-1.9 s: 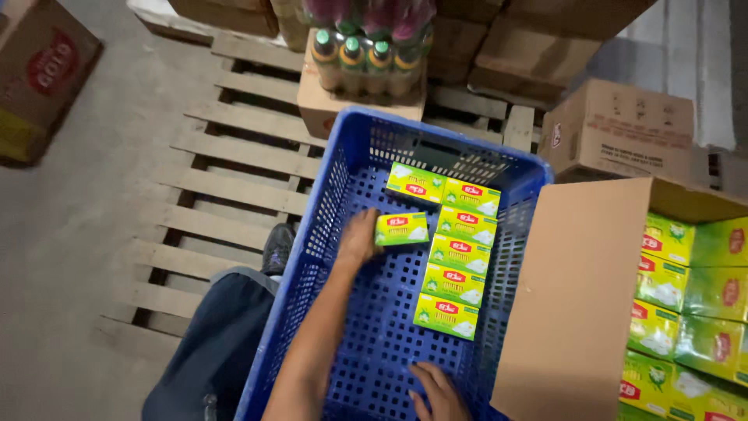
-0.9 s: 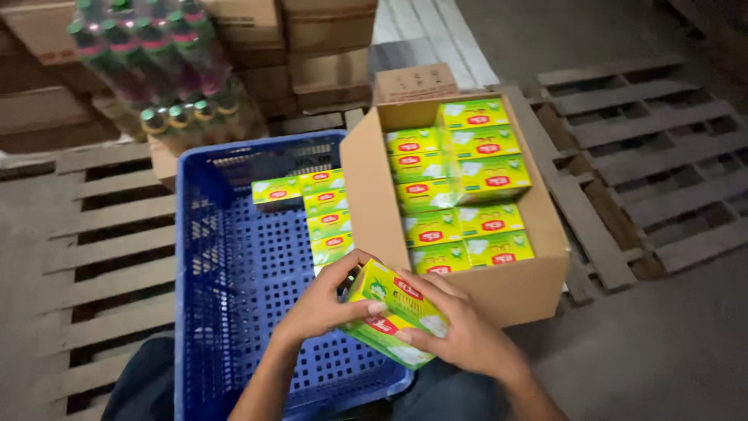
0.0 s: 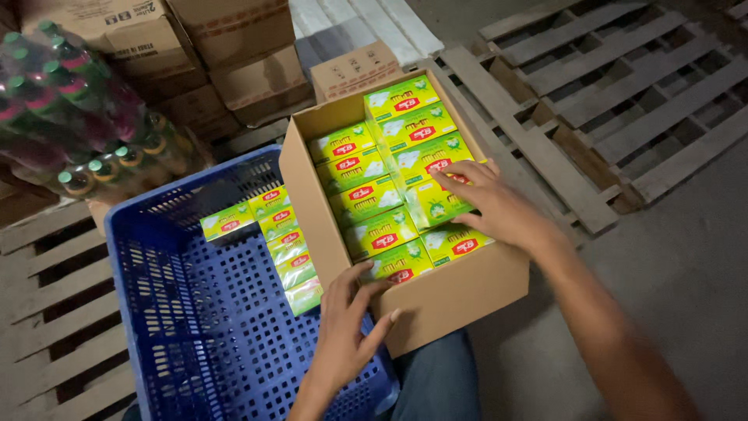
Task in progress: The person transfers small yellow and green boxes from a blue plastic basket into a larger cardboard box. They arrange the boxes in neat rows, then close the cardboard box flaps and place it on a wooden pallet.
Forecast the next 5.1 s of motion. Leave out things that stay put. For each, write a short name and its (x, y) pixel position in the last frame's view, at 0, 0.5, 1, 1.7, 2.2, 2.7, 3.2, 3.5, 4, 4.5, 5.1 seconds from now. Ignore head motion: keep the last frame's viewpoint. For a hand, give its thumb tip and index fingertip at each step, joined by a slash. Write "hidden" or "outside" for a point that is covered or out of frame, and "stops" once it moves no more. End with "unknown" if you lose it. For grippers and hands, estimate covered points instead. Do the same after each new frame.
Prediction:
yellow-green tea box: (305, 297) (305, 297) (305, 297) (305, 297) (305, 297) (302, 306) (266, 332) (271, 396) (344, 401) (435, 212) (467, 221)
left hand: (395, 311)/(391, 281) (400, 316)/(392, 283) (400, 315)/(390, 283) (319, 353)/(303, 326) (311, 325)/(291, 294) (305, 334)/(287, 311) (272, 355)/(249, 323) (258, 403)/(252, 359) (301, 360)/(322, 339) (383, 318)/(367, 289) (410, 325)/(401, 283)
right hand: (457, 223)/(433, 175) (466, 211)/(426, 183) (454, 229)/(424, 187) (366, 356)/(365, 346) (361, 361)/(360, 357) (361, 354)/(360, 350) (351, 352)/(350, 351) (331, 389)/(325, 355) (352, 409)/(338, 339) (460, 252)/(446, 192) (481, 250)/(432, 237)

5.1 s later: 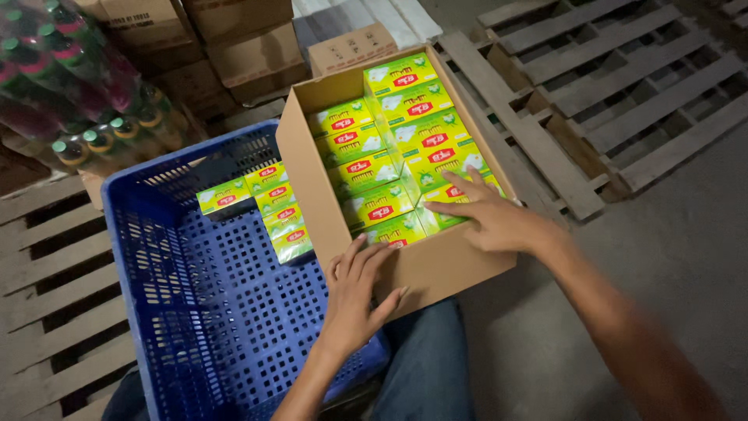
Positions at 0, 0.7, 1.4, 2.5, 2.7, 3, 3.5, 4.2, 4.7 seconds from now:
yellow-green tea box: (223, 196) (223, 196) (223, 196) (223, 196) (223, 196) (236, 205) (203, 207) (280, 284) (381, 204)
left hand: (403, 288)/(395, 248) (405, 296)/(397, 248) (411, 303)/(398, 251) (246, 278)/(233, 260) (232, 249)/(215, 227) (233, 229)/(215, 200) (215, 229)/(183, 209) (276, 297)/(260, 246) (349, 247)/(345, 220)
right hand: (473, 223)/(426, 210) (423, 214)/(399, 180) (370, 163)/(380, 120) (325, 354)/(319, 336) unknown

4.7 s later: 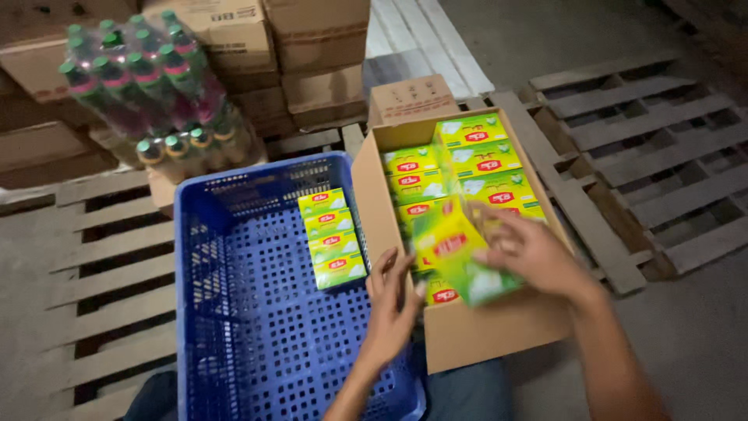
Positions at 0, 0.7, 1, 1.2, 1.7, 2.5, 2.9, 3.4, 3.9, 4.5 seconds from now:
yellow-green tea box: (463, 250) (411, 142) stops
yellow-green tea box: (339, 271) (339, 271) (339, 271) (339, 271) (339, 271) (339, 271) (339, 271) (339, 271) (344, 279) (327, 302)
left hand: (419, 287)/(415, 259) (421, 292)/(420, 269) (420, 291)/(420, 270) (420, 292)/(418, 270) (419, 291)/(419, 270) (420, 293)/(418, 265) (386, 300)/(370, 267) (335, 305)/(320, 277) (338, 304)/(321, 272) (329, 327)/(310, 296)
right hand: (475, 261)/(471, 203) (431, 156)/(409, 114) (431, 154)/(392, 127) (409, 162)/(389, 135) (415, 176)/(404, 144) (420, 184)/(408, 153) (381, 275)/(376, 277) (347, 402)/(336, 383) (353, 401)/(345, 379) (354, 396)/(347, 374)

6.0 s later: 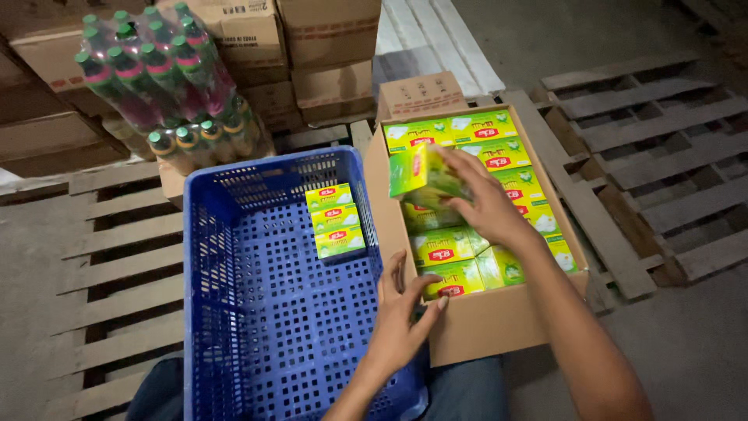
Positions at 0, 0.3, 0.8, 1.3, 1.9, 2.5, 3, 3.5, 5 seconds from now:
yellow-green tea box: (339, 242) (339, 242) (339, 242) (339, 242) (339, 242) (343, 253) (315, 283) (303, 346) (439, 196)
left hand: (440, 301)/(441, 283) (440, 302)/(431, 299) (438, 303)/(429, 298) (390, 300)/(384, 267) (328, 278)/(322, 247) (335, 279)/(323, 249) (309, 309)/(295, 278) (292, 369)/(287, 322) (448, 323)/(438, 298)
right hand: (451, 204)/(436, 148) (456, 190)/(426, 149) (452, 188)/(401, 158) (420, 203)/(396, 166) (344, 359)/(324, 344) (343, 364)/(330, 346) (349, 352)/(336, 336) (336, 372)/(344, 337) (480, 227)/(424, 180)

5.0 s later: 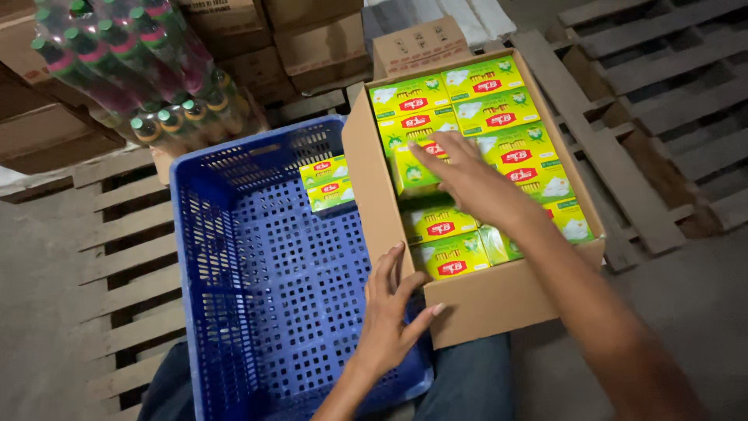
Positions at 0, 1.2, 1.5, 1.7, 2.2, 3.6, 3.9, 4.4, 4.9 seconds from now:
yellow-green tea box: (331, 194) (331, 194) (331, 194) (331, 194) (331, 194) (300, 258) (307, 311) (368, 317) (429, 196)
left hand: (439, 306)/(428, 280) (439, 320)/(428, 278) (409, 338)/(386, 276) (350, 313)/(342, 267) (323, 237)/(309, 217) (286, 292)/(270, 258) (285, 337)/(278, 292) (286, 312)/(330, 268) (409, 317)/(403, 269)
right hand: (476, 196)/(409, 149) (432, 198)/(407, 165) (398, 240)/(383, 215) (343, 337)/(331, 320) (360, 379)/(346, 352) (331, 346)/(317, 329) (317, 354)/(313, 311) (363, 361)/(370, 274) (447, 232)/(440, 175)

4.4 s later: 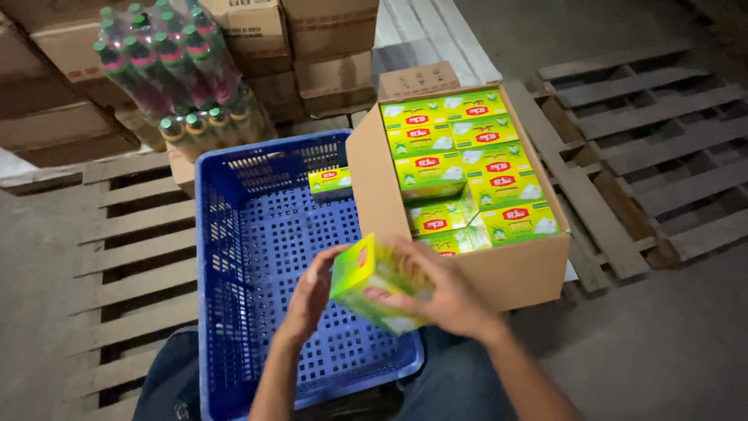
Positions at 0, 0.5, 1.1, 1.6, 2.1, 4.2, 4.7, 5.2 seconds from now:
yellow-green tea box: (380, 284) (436, 189) (442, 195) (439, 197) (437, 201) (434, 194) stops
yellow-green tea box: (331, 181) (331, 181) (331, 181) (331, 181) (331, 181) (326, 195) (325, 177) (461, 218)
left hand: (310, 274)/(345, 247) (416, 283)/(411, 246) (422, 280)/(421, 251) (424, 281)/(422, 251) (420, 285)/(418, 251) (323, 219)/(307, 192) (327, 208)/(295, 187) (449, 248)/(432, 203)
right hand: (380, 305)/(388, 239) (451, 211)/(447, 165) (460, 218)/(438, 178) (445, 218)/(419, 188) (435, 227)/(412, 195) (347, 353)/(340, 350) (346, 346)/(333, 319) (384, 375)/(371, 347)

